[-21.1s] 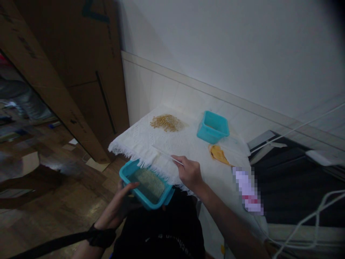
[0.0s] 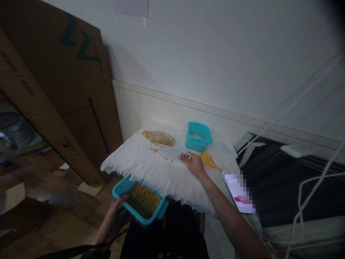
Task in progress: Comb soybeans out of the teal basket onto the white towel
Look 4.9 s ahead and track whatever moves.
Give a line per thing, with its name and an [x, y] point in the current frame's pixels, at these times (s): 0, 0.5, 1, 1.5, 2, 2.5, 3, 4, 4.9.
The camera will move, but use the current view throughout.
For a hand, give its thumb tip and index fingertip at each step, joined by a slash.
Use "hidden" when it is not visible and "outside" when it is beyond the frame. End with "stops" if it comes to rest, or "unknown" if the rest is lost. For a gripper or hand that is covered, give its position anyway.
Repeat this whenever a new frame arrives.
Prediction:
white slotted plastic comb: [175, 153] [177, 160] [178, 168] [171, 169] [183, 153] [181, 156] [175, 160] [179, 154] [175, 159]
right hand: [177, 155]/[183, 161] [181, 163]/[183, 169] [179, 174]/[178, 180] [176, 172]/[176, 177] [186, 157]/[189, 164] [184, 160]/[187, 168] [179, 163]/[181, 169] [183, 156]/[187, 163] [178, 162]/[182, 168]

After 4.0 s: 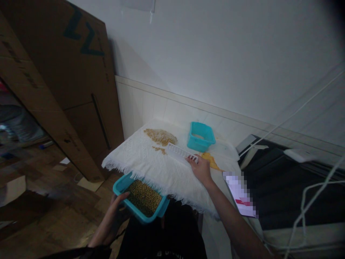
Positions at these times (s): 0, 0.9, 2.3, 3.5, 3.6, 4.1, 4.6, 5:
white slotted plastic comb: [182, 153] [178, 158] [180, 151] [181, 148] [181, 149] [180, 150] [177, 156] [172, 162]
right hand: [186, 155]/[189, 163] [181, 161]/[184, 168] [184, 154]/[187, 159] [184, 150]/[187, 157] [184, 152]/[187, 158] [183, 153]/[186, 160] [181, 159]/[184, 165] [176, 166]/[178, 172]

